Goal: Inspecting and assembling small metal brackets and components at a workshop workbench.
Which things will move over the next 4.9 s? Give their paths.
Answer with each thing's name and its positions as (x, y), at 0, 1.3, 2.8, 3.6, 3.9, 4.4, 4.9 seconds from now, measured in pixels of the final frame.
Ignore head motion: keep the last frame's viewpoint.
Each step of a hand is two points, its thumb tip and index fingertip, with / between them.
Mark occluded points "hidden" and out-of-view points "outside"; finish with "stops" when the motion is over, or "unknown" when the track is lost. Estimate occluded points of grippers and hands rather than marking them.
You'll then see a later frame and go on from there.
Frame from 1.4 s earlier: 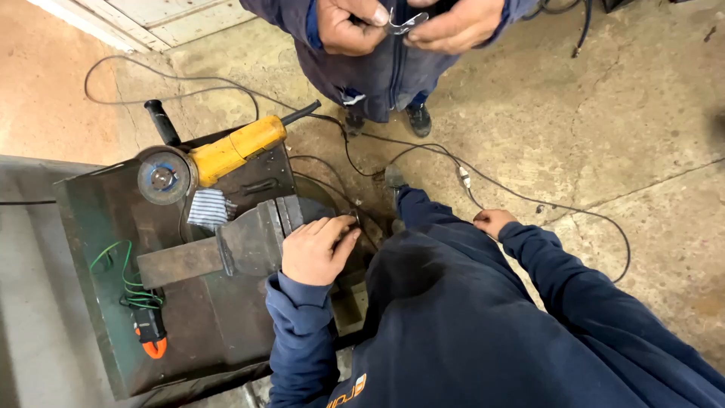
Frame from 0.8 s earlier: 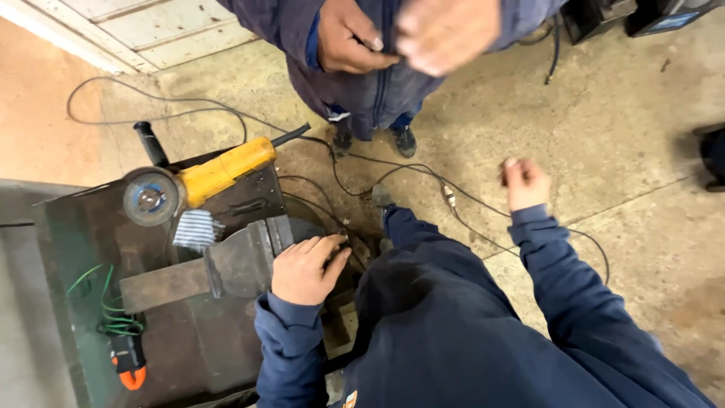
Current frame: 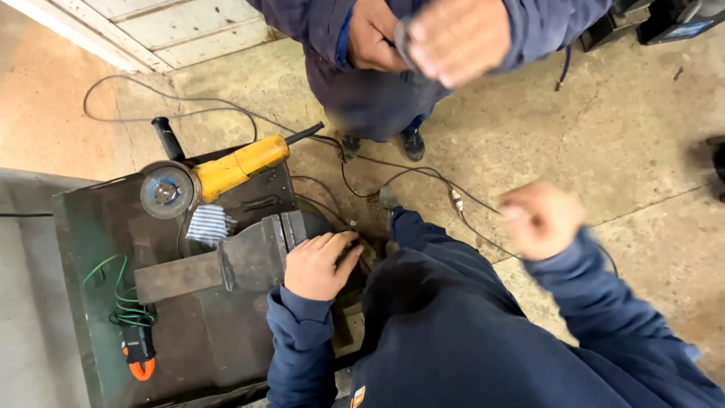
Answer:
left hand: (359, 248)/(353, 236) (345, 255)/(343, 243) (355, 244)/(350, 230) stops
right hand: (505, 204)/(508, 202) (430, 287)/(424, 278) (393, 286)/(392, 273) (397, 287)/(394, 275) (398, 288)/(395, 276) stops

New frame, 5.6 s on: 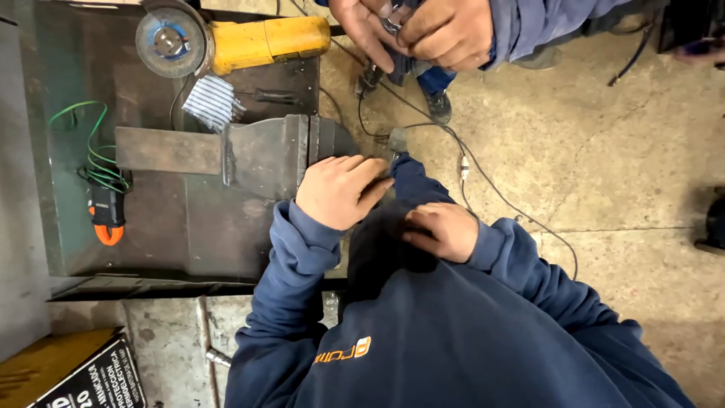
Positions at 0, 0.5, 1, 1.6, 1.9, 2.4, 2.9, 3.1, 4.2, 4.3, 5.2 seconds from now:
left hand: (389, 184)/(383, 171) (390, 182)/(384, 170) (390, 182)/(384, 170) (384, 177)/(382, 152) (359, 187)/(314, 160) (381, 177)/(380, 151) stops

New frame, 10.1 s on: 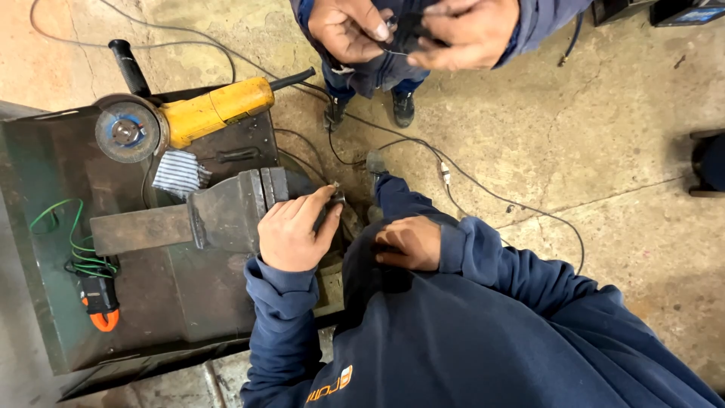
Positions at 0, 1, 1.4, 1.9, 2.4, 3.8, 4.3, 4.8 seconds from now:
left hand: (336, 205)/(330, 188) (337, 204)/(331, 187) (337, 204)/(331, 187) (337, 204)/(331, 187) (337, 203)/(332, 186) (311, 196)/(306, 177) (334, 209)/(328, 186) (333, 213)/(327, 191)

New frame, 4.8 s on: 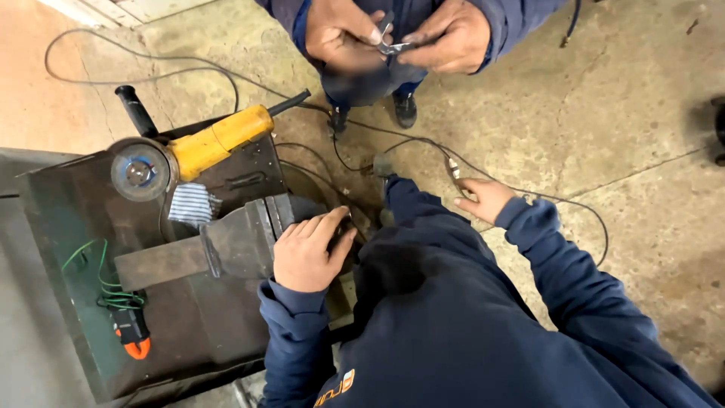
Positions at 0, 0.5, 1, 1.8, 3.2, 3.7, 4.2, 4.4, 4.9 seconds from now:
small curved metal bracket: (393, 48) (393, 48) (393, 48) (391, 57) (410, 193) (401, 199) (400, 205) (400, 209) (406, 224)
left hand: (353, 232)/(345, 210) (350, 230)/(342, 210) (349, 233)/(339, 208) (344, 239)/(333, 216) (393, 208)/(398, 194) (387, 212)/(392, 207) (396, 220)/(395, 209) (396, 222)/(395, 217) (397, 238)/(397, 232)
right hand: (456, 202)/(458, 182) (418, 192)/(418, 181) (438, 160)/(439, 148) (403, 73)/(404, 46) (427, 201)/(418, 197) (419, 207)/(408, 208) (417, 209)/(409, 215) (418, 213)/(410, 219) (424, 230)/(415, 226)

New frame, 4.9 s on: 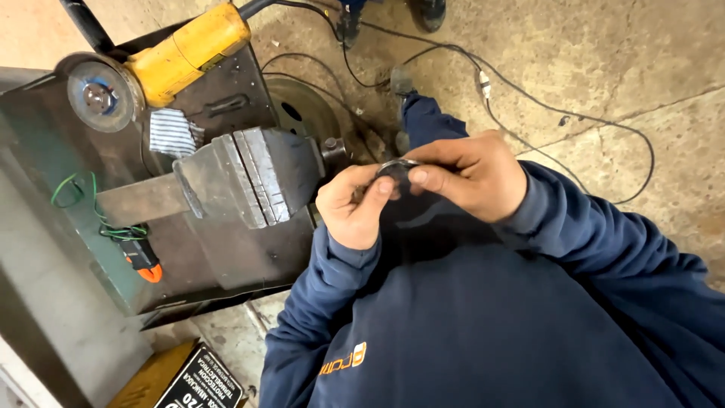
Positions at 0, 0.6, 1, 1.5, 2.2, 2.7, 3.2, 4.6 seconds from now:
small curved metal bracket: (397, 165) (397, 189) (398, 191) (389, 190) (418, 213) (395, 166) (385, 191) (391, 205)
left hand: (387, 181)/(388, 174) (387, 193)/(382, 173) (395, 201)/(388, 190) (391, 200)/(388, 197) (413, 220)/(397, 205) (384, 179)/(382, 177) (384, 199)/(384, 202) (384, 211)/(380, 209)
right hand: (417, 175)/(407, 169) (412, 192)/(416, 178) (412, 198)/(413, 185) (406, 205)/(402, 181) (422, 222)/(426, 191) (415, 167)/(414, 163) (405, 188)/(399, 176) (588, 202)/(555, 178)

